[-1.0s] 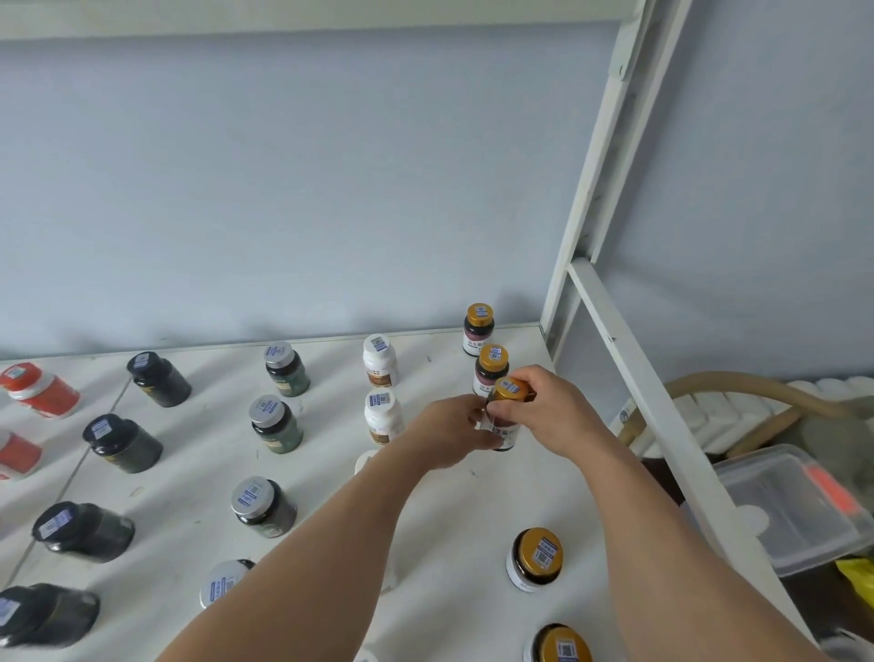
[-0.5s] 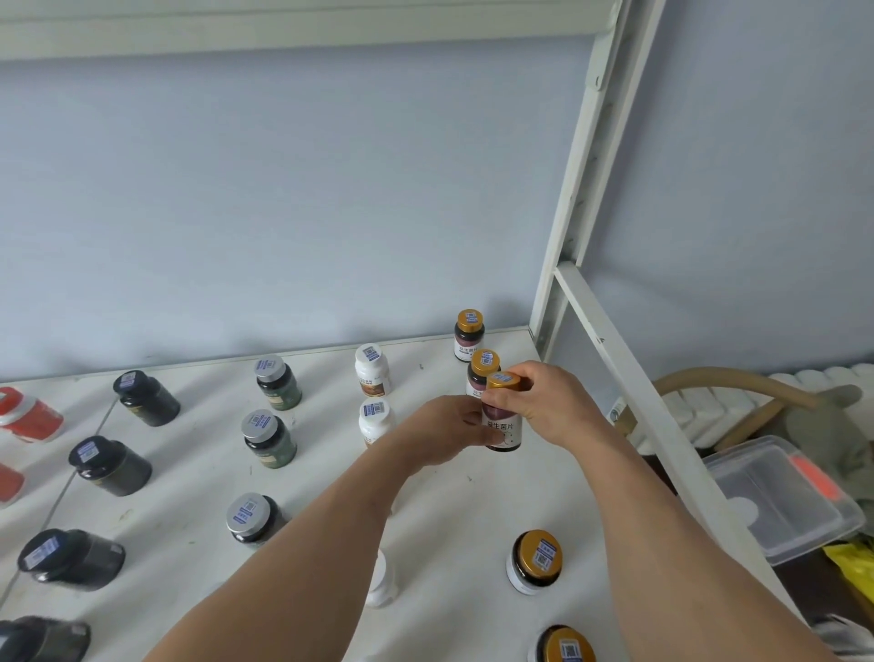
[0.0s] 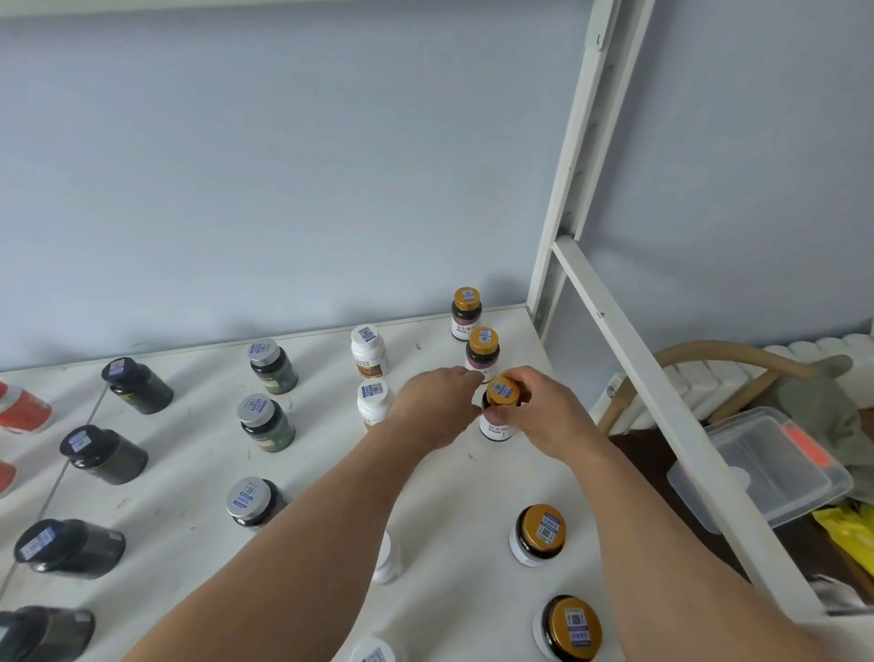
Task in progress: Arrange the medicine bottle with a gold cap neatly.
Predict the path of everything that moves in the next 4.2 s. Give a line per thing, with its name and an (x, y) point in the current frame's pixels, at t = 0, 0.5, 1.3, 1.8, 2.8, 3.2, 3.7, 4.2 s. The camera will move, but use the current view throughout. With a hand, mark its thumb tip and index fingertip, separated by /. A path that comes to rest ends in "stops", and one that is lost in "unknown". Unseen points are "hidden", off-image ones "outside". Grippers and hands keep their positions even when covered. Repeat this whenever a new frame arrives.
dark medicine bottle with gold cap: (481, 351) (481, 351) (484, 338) (492, 336) (484, 362) stops
dark medicine bottle with gold cap: (466, 313) (466, 313) (466, 313) (466, 313) (466, 313) (466, 313) (464, 306) (469, 285)
left hand: (480, 396)/(481, 364) (471, 379)/(469, 350) (482, 357)/(465, 334) (492, 355)/(490, 340) (465, 363)/(461, 327) (456, 334)/(453, 303) (450, 321)/(440, 294) (466, 303)/(467, 297)
right hand: (483, 409)/(496, 381) (488, 363)/(510, 333) (474, 316)/(485, 309) (475, 306)/(493, 303) (472, 362)/(484, 337) (463, 304)/(485, 279) (451, 303)/(463, 282) (453, 262)/(466, 264)

